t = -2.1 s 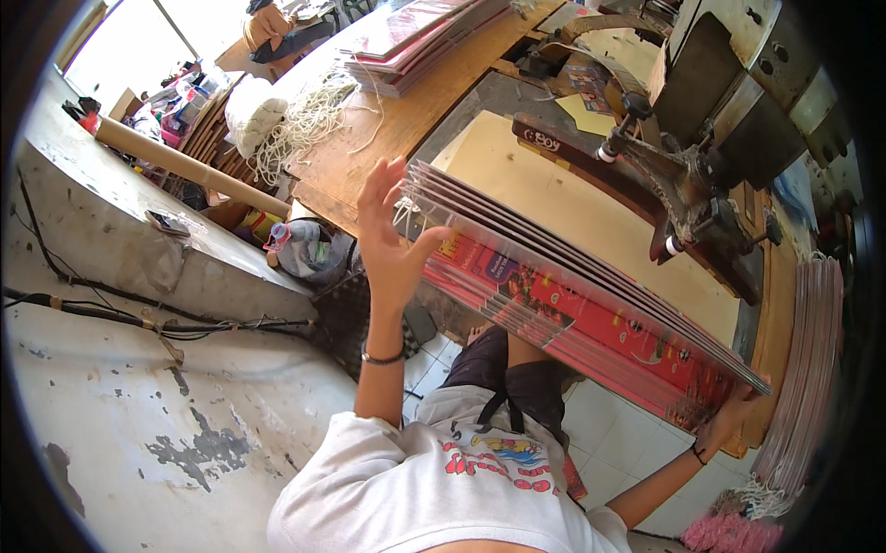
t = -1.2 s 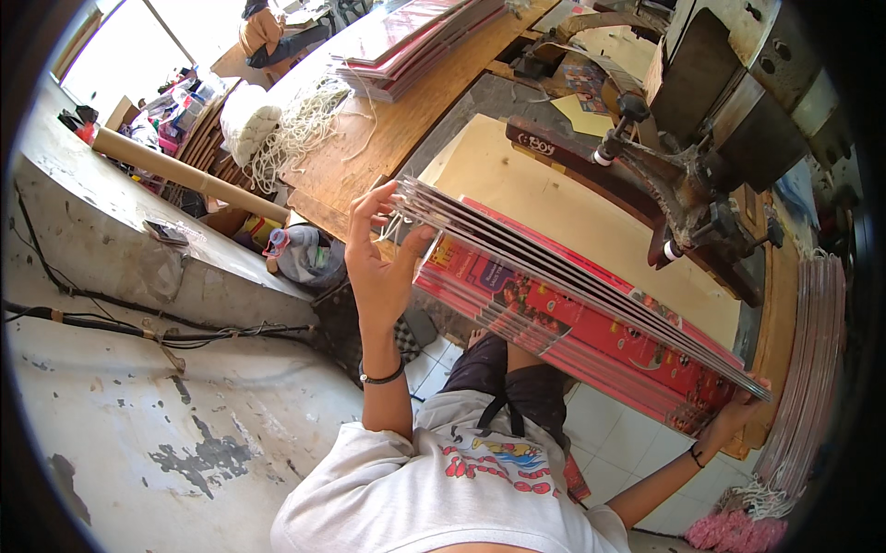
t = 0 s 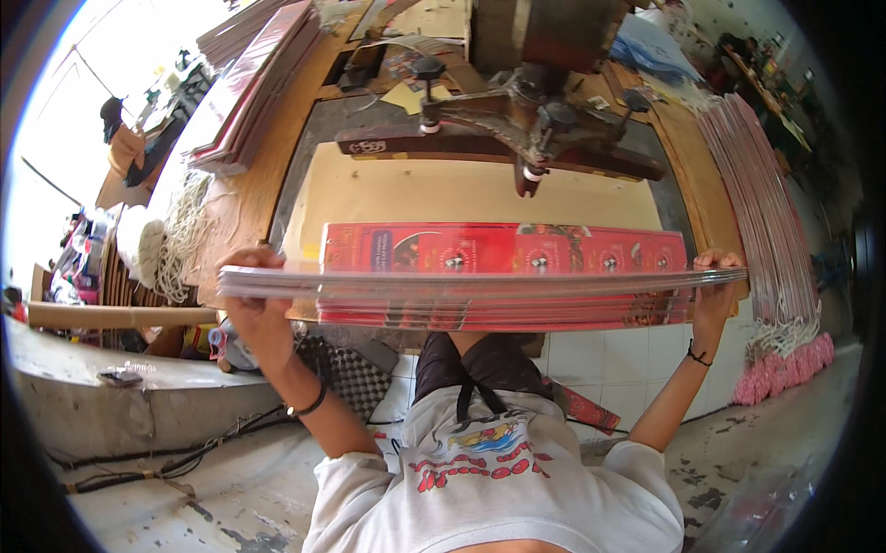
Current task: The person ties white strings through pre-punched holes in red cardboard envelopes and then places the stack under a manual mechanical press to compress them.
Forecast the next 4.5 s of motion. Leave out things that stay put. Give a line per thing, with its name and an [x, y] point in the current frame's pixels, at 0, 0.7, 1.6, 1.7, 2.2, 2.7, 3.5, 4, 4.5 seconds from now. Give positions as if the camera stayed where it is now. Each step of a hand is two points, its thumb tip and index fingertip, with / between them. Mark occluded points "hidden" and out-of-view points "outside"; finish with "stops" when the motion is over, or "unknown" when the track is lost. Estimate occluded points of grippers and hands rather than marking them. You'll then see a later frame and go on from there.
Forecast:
bundle of red envelopes with white strings: [491, 286] [502, 326] [470, 433] [462, 425] [447, 357] [457, 294] [818, 207] [844, 190] [796, 142]
thick stack of red envelopes: [505, 260] [505, 260] [505, 260] [505, 260] [505, 260] [505, 260] [505, 260] [526, 271] [525, 274]
left hand: [290, 276]/[258, 255] [247, 267]/[240, 278] [241, 371]/[247, 325] [264, 375]/[273, 333] [314, 291]/[282, 229] [295, 216]/[261, 184] [410, 248]/[423, 200] [447, 328]/[454, 246] [448, 329]/[450, 246]
right hand: [703, 265]/[714, 257] [713, 301]/[727, 291] [642, 446]/[601, 391] [596, 435]/[551, 401] [611, 463]/[561, 390] [635, 419]/[647, 344] [808, 385]/[835, 384] unknown

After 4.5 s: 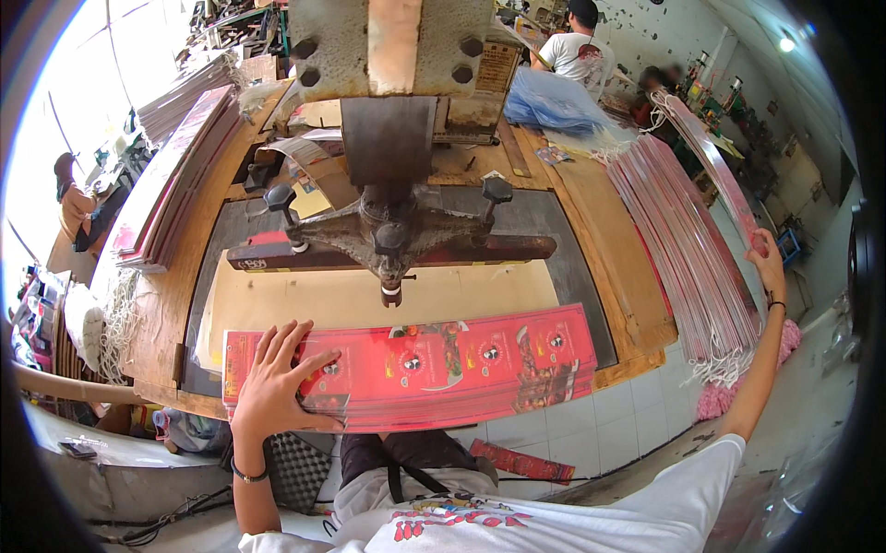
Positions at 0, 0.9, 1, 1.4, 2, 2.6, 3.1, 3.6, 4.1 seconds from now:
bundle of red envelopes with white strings: [716, 166] [706, 205] [702, 206] [704, 206] [701, 223] stops
thick stack of red envelopes: [415, 369] [433, 357] [434, 357] [418, 362] [390, 379] [375, 384] [375, 390] [377, 398] [358, 350]
left hand: [341, 428]/[333, 353] [342, 433]/[328, 360] [341, 433]/[327, 360] [342, 431]/[330, 358] [345, 427]/[333, 354] [339, 422]/[343, 351] [333, 423]/[344, 358] [331, 432]/[344, 366] [306, 375]/[317, 313]
right hand: [748, 256]/[753, 236] [734, 280]/[741, 261] [733, 281]/[739, 262] [733, 283]/[740, 261] [548, 390]/[552, 322] [531, 406]/[509, 322] [530, 406]/[508, 329] [536, 415]/[506, 341] [538, 353]/[527, 291]

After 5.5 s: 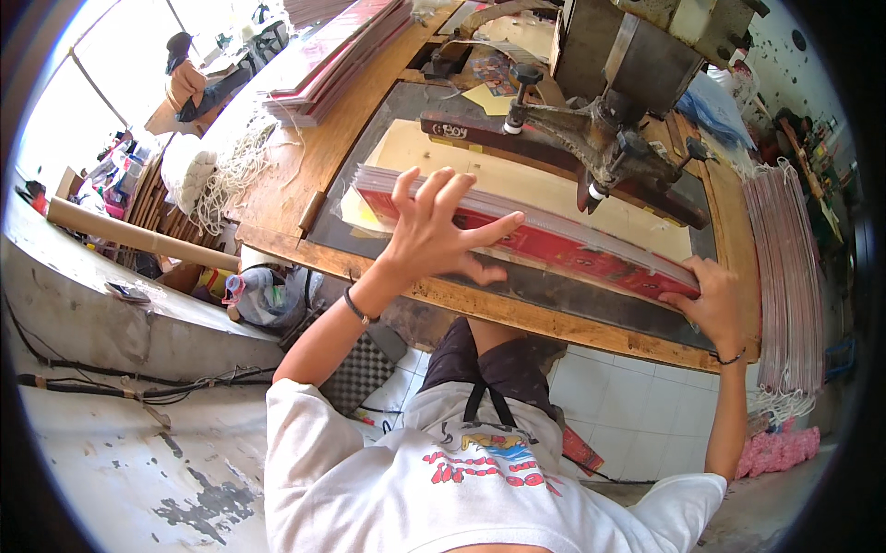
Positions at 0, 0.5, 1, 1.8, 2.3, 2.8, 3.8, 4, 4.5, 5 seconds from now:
thick stack of red envelopes: [537, 238] [536, 235] [563, 248] [531, 238] [541, 241] [528, 281] [522, 341] [520, 338] [516, 322] [516, 332]
left hand: [506, 255]/[525, 217] [525, 241]/[486, 199] [516, 239]/[486, 202] [284, 159]/[352, 138] [317, 159]/[358, 166] [302, 209]/[343, 220] [272, 273]/[338, 266] [276, 270]/[341, 262] [282, 255]/[344, 254] [282, 256]/[342, 258]
right hand: [664, 301]/[689, 271] [671, 297]/[695, 257] [771, 332]/[752, 282] [739, 301]/[719, 287] [740, 295]/[723, 284] [743, 333]/[719, 322] [738, 405]/[712, 378] [742, 403]/[715, 375] [747, 382]/[716, 359] [750, 385]/[718, 361]

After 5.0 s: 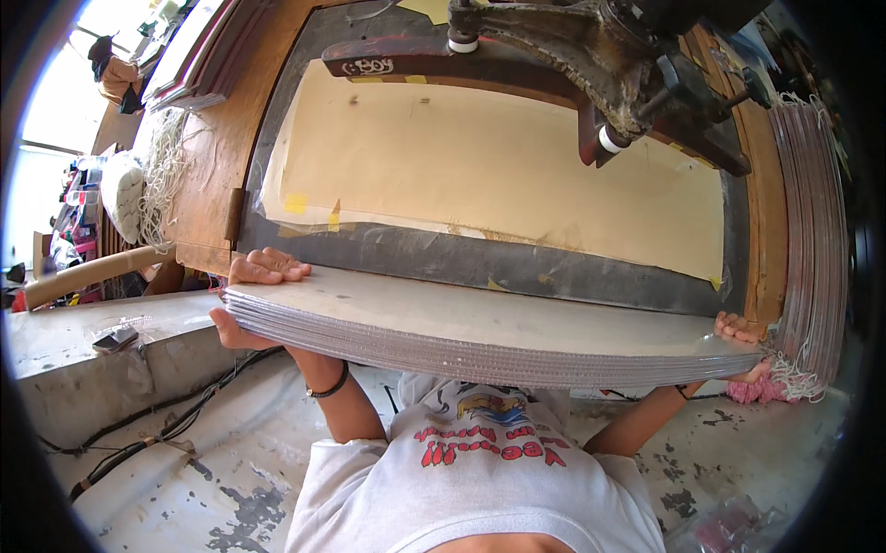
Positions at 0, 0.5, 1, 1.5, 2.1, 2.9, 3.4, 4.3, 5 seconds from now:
thick stack of red envelopes: [498, 339] [495, 327] [511, 322] [510, 324] [534, 315] [561, 241] [557, 254] [562, 259] [551, 258]
left hand: [204, 306]/[271, 277] [202, 296]/[270, 268] [214, 320]/[282, 259] [283, 358]/[298, 266] [312, 342]/[301, 259] [285, 225]/[289, 196] [302, 260]/[302, 213] [302, 299]/[309, 184] [321, 283]/[305, 185]
right hand: [770, 363]/[742, 333] [774, 359]/[744, 331] [761, 373]/[736, 325] [754, 373]/[732, 330] [761, 360]/[734, 322] [771, 288]/[762, 266] [756, 294]/[748, 258] [734, 303]/[740, 281] [726, 297]/[743, 291]

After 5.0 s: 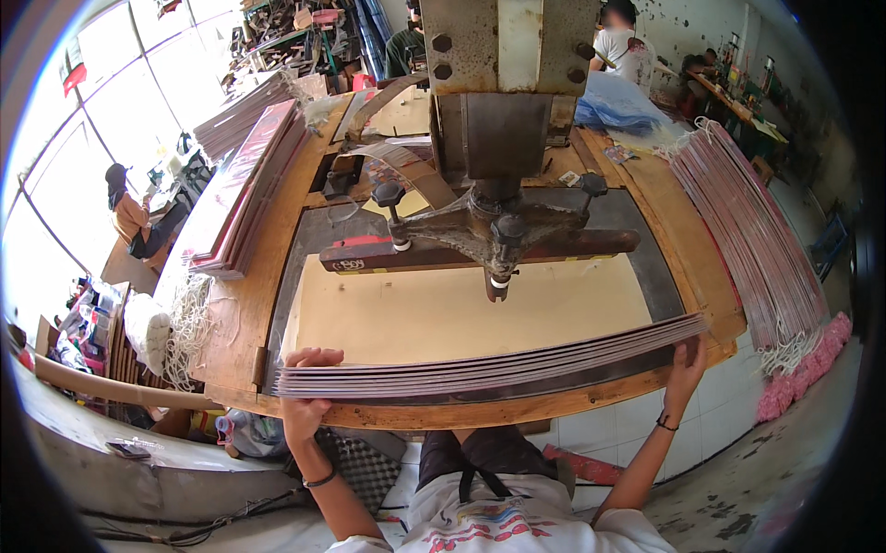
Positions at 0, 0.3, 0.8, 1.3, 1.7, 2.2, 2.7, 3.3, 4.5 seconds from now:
thick stack of red envelopes: [496, 373] [496, 372] [493, 370] [491, 366] [489, 357] [489, 349] [486, 357] [488, 381] [486, 361]
left hand: [331, 406]/[314, 345] [334, 404]/[310, 344] [324, 404]/[305, 337] [324, 405]/[290, 330] [327, 402]/[277, 329] [326, 375]/[288, 334] [330, 366]/[302, 333] [324, 381]/[309, 350] [397, 410]/[417, 331]
right hand: [679, 343]/[695, 328] [684, 339]/[697, 325] [690, 340]/[699, 325] [686, 339]/[696, 322] [687, 334]/[697, 314] [674, 331]/[687, 315] [657, 325]/[677, 304] [678, 332]/[691, 311] [594, 396]/[575, 310]

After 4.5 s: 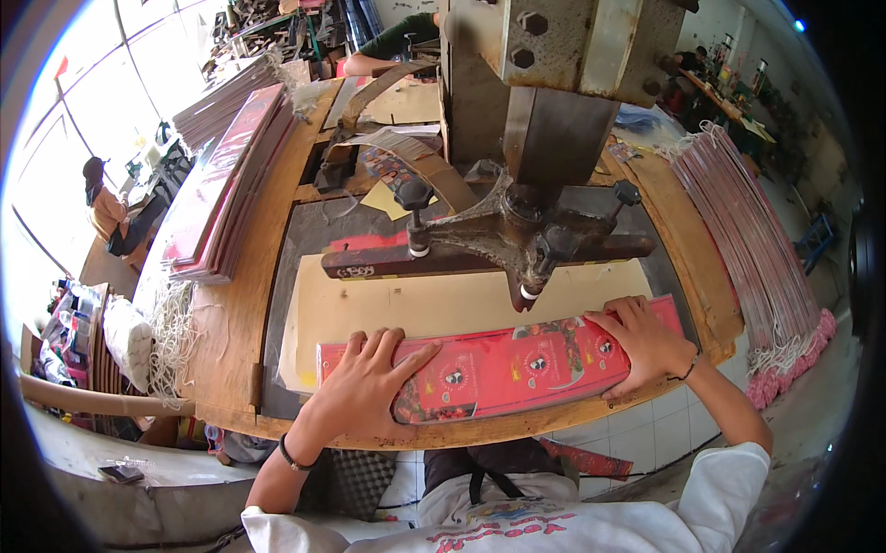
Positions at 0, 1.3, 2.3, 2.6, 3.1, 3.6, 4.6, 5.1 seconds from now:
left hand: [414, 426]/[435, 342] [370, 389]/[320, 344] [355, 389]/[310, 353] [381, 403]/[334, 351] [387, 421]/[337, 351] [390, 418]/[342, 349] [387, 415]/[321, 342] [371, 398]/[330, 349]
right hand: [608, 399]/[590, 315] [669, 333]/[677, 306] [683, 326]/[680, 315] [678, 324]/[676, 312] [678, 323]/[676, 310] [690, 315]/[688, 303] stops

